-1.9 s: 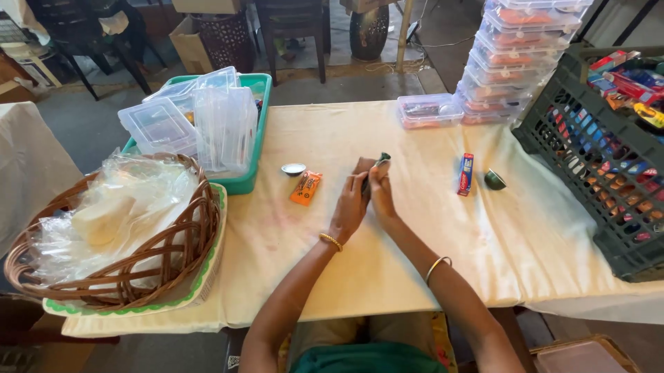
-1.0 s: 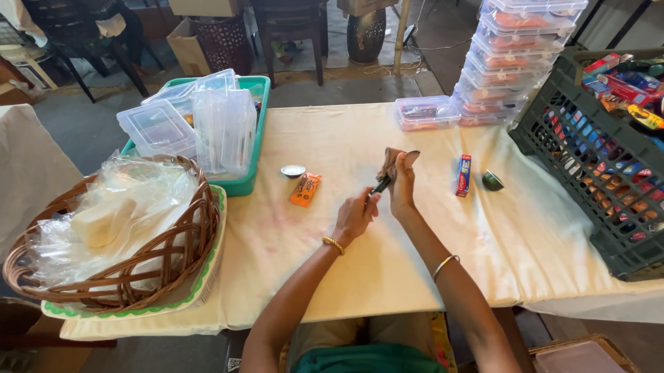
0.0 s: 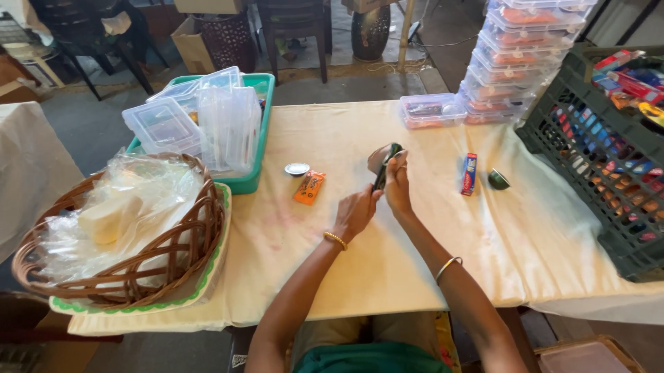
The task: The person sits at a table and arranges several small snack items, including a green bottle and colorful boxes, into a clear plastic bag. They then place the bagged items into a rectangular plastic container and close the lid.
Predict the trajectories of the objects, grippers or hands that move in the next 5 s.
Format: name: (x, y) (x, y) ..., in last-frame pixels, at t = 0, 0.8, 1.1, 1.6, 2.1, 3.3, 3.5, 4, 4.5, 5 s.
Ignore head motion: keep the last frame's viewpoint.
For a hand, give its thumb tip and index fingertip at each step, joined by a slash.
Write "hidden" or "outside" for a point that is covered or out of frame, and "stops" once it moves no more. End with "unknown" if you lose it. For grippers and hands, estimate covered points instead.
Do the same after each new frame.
small dark green bottle: (386, 168) (380, 165) (386, 164) (398, 188) (390, 157) (369, 161) (358, 181) (360, 180) (374, 187) (369, 175)
brown cloth: (380, 160) (378, 176) (371, 185) (410, 169) (387, 171) (379, 175) (372, 185) (380, 177) (393, 175) (370, 173)
left hand: (378, 191)/(372, 195) (375, 194)/(366, 192) (363, 193)/(363, 177) (391, 195)/(396, 215) (370, 182)/(380, 190) (360, 181)/(334, 150) (344, 180)/(350, 158) (351, 178)/(346, 172) (361, 178)/(367, 200) (380, 197)/(377, 210)
right hand: (392, 158)/(386, 160) (395, 155)/(376, 166) (370, 167)/(363, 179) (433, 151)/(403, 156) (372, 163)/(377, 159) (362, 169)/(374, 176) (354, 191)/(367, 184) (372, 169)/(373, 170) (389, 171)/(386, 172) (364, 165)/(363, 175)

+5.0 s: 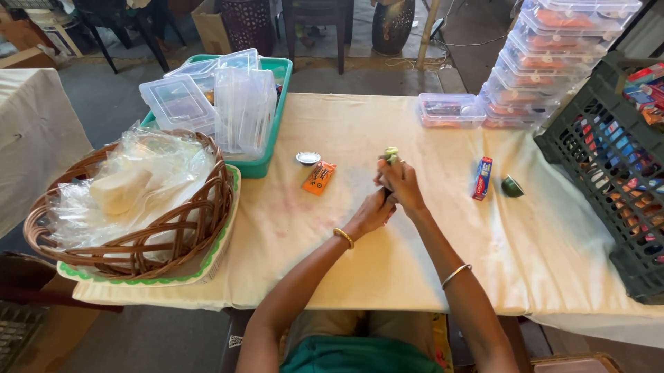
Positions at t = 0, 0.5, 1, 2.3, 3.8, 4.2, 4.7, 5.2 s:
small dark green bottle: (389, 171) (400, 179) (346, 161) (309, 172) stops
brown cloth: (390, 169) (459, 161) (450, 172) (416, 169) (373, 182) (372, 190) (383, 180) (372, 181)
red and blue toothpaste box: (482, 178) (482, 178) (460, 163) (367, 183) (376, 181) (379, 181) (371, 188) (361, 187)
small orange tube: (319, 177) (319, 177) (310, 184) (288, 187) stops
left hand: (397, 194)/(392, 206) (391, 190)/(375, 190) (342, 176)/(343, 168) (356, 190)/(359, 168) (362, 197)/(356, 185) (363, 198)/(359, 185) (362, 197)/(359, 183) (356, 183)/(356, 174)
right hand: (385, 160)/(382, 170) (460, 145)/(455, 154) (444, 176)/(457, 164) (430, 157)/(412, 158) (360, 193)/(363, 173) (364, 196)/(363, 178) (371, 189)/(374, 171) (365, 192)/(364, 169)

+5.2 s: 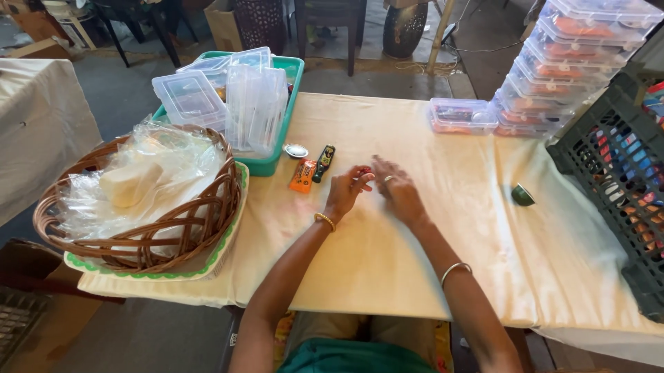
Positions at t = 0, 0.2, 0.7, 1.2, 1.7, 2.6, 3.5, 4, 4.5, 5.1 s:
brown cloth: (385, 172) (382, 176) (371, 179) (373, 179) (403, 174) (388, 177) (385, 176) (378, 181) (375, 180) (389, 182)
red and blue toothpaste box: (373, 178) (373, 178) (385, 179) (387, 177) (386, 177) (373, 168) (370, 171) (363, 171) (361, 167) (371, 175)
left hand: (369, 174)/(368, 165) (364, 169)/(367, 170) (362, 169)/(365, 173) (365, 171)/(366, 173) (376, 183)/(371, 162) (364, 169)/(367, 156) (360, 161)/(359, 165) (352, 156)/(353, 161) (354, 153)/(354, 162) (365, 162)/(363, 175)
right hand: (378, 182)/(377, 160) (376, 183)/(375, 161) (369, 188)/(368, 164) (376, 184)/(371, 167) (399, 176)/(394, 166) (388, 174)/(391, 159) (375, 185)/(381, 164) (371, 179)/(381, 166) (363, 185)/(377, 175) (395, 181)/(393, 170)

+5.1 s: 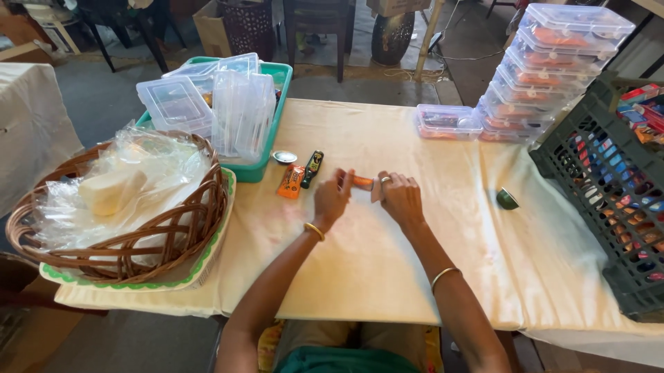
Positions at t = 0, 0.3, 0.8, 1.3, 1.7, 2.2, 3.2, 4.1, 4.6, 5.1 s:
brown cloth: (378, 190) (384, 187) (381, 191) (396, 178) (376, 185) (373, 194) (361, 175) (375, 173) (382, 167) (379, 186)
red and blue toothpaste box: (360, 182) (365, 183) (359, 184) (376, 180) (382, 192) (356, 183) (361, 177) (361, 182) (364, 184) (358, 186)
left hand: (354, 171)/(352, 183) (356, 174)/(356, 187) (342, 169)/(345, 178) (360, 181)/(363, 176) (393, 213)/(393, 202) (338, 167)/(350, 176) (343, 174)/(354, 198) (349, 176)/(361, 188) (368, 189)/(365, 176) (363, 190)/(359, 177)
right hand: (384, 189)/(382, 178) (387, 190)/(385, 179) (385, 193)/(382, 178) (400, 164)/(395, 172) (389, 166)/(368, 186) (365, 181)/(372, 173) (356, 188)/(358, 160) (371, 183)/(367, 163) (379, 179)/(376, 160) (378, 188)/(372, 167)

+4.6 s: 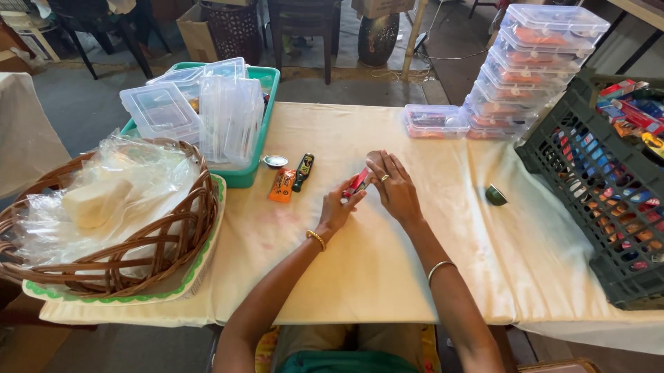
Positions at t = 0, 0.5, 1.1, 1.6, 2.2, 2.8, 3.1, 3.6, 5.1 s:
brown cloth: (373, 166) (371, 186) (366, 181) (362, 196) (379, 185) (384, 181) (367, 186) (379, 186) (337, 186)
red and blue toothpaste box: (356, 183) (350, 187) (347, 180) (345, 184) (358, 183) (364, 184) (350, 183) (362, 187) (321, 165)
left hand: (360, 188)/(357, 176) (355, 190)/(351, 177) (343, 178)/(345, 175) (331, 171)/(336, 166) (340, 175)/(340, 182) (357, 189)/(346, 180) (344, 174)/(333, 174) (353, 176)/(354, 188) (348, 188)/(339, 165)
right hand: (371, 178)/(367, 160) (370, 187)/(364, 167) (362, 184)/(360, 167) (365, 178)/(360, 191) (381, 167)/(375, 179) (390, 165)/(383, 183) (374, 171)/(368, 184) (377, 177)/(375, 176) (347, 189)/(342, 164)

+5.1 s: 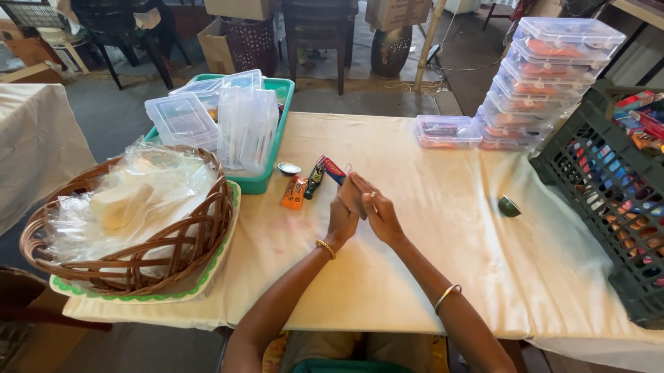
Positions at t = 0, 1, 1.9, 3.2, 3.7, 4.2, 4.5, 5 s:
brown cloth: (352, 194) (391, 194) (392, 187) (477, 181) (479, 194) stops
red and blue toothpaste box: (336, 173) (391, 194) (388, 188) (298, 175) (301, 176) stops
left hand: (362, 196)/(353, 174) (386, 223)/(374, 208) (382, 203)/(386, 222) (304, 173)/(298, 174) (311, 172)/(310, 168) (121, 139)/(105, 122) (134, 138)/(146, 122) (147, 145)/(150, 145)
right hand: (362, 197)/(356, 172) (387, 184)/(387, 191) (383, 183)/(379, 189) (452, 167)/(496, 162) (418, 181)/(435, 165) (417, 187)/(426, 175) (415, 189)/(423, 178) (411, 192)/(418, 181)

